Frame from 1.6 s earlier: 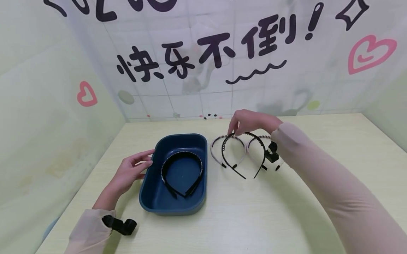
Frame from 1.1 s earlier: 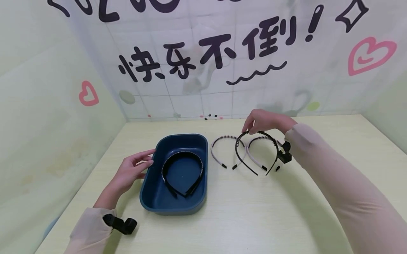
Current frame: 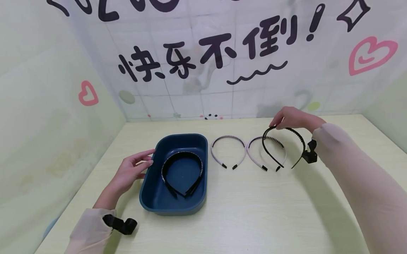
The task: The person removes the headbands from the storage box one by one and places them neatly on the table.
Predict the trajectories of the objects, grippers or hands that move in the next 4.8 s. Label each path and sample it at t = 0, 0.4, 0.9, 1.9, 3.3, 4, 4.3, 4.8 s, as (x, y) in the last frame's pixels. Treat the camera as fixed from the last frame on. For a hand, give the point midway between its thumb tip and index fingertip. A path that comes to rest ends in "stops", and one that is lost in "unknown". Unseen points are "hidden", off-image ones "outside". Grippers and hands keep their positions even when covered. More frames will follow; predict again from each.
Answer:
black headband: (284, 147) (293, 146) (301, 146) (307, 152) stops
right hand: (266, 127) (275, 127) (283, 129) (289, 137) (283, 130) (265, 125) (256, 127) (238, 129)

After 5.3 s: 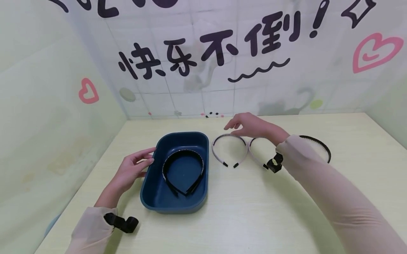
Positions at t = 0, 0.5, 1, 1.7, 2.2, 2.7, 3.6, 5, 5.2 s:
right hand: (221, 132) (205, 136) (190, 140) (170, 145) (161, 148) (161, 149) (166, 151) stops

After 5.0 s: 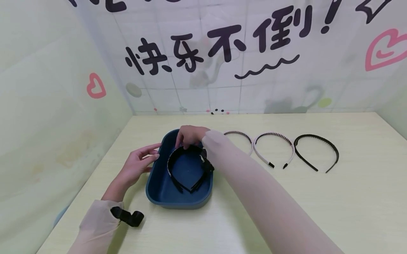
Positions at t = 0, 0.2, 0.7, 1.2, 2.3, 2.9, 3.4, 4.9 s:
thin black headband with silver accents: (188, 169) (188, 169) (188, 167) (188, 165) (190, 156) (190, 152) (204, 147) (243, 170)
right hand: (173, 147) (173, 147) (174, 146) (173, 143) (173, 136) (174, 128) (186, 124) (225, 146)

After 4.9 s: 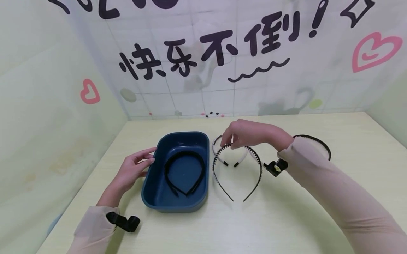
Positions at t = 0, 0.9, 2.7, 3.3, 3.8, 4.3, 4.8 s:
thin black headband with silver accents: (237, 171) (234, 186) (233, 191) stops
right hand: (220, 148) (219, 163) (217, 170) (216, 169) (210, 158) (197, 151) (188, 148)

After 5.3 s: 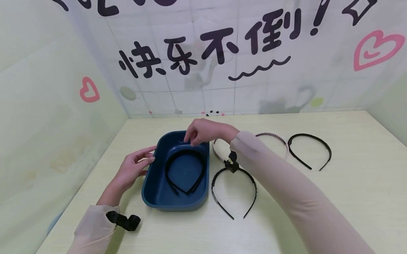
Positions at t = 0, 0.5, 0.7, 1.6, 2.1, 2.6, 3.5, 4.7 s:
right hand: (182, 143) (174, 142) (172, 141) (166, 146) (170, 148) (173, 149) (174, 149) (169, 146)

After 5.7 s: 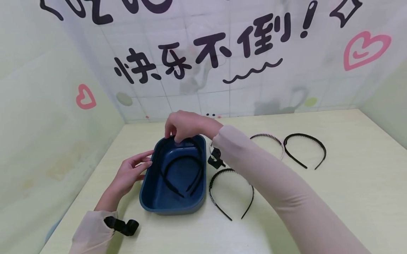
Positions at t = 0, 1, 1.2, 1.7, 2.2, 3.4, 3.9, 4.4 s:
thick black toothed headband: (181, 165) (204, 153) (209, 152) (224, 156) (244, 160) (273, 186) (279, 191) (279, 194)
right hand: (165, 138) (191, 127) (197, 126) (211, 131) (230, 136) (256, 159) (260, 166) (260, 168)

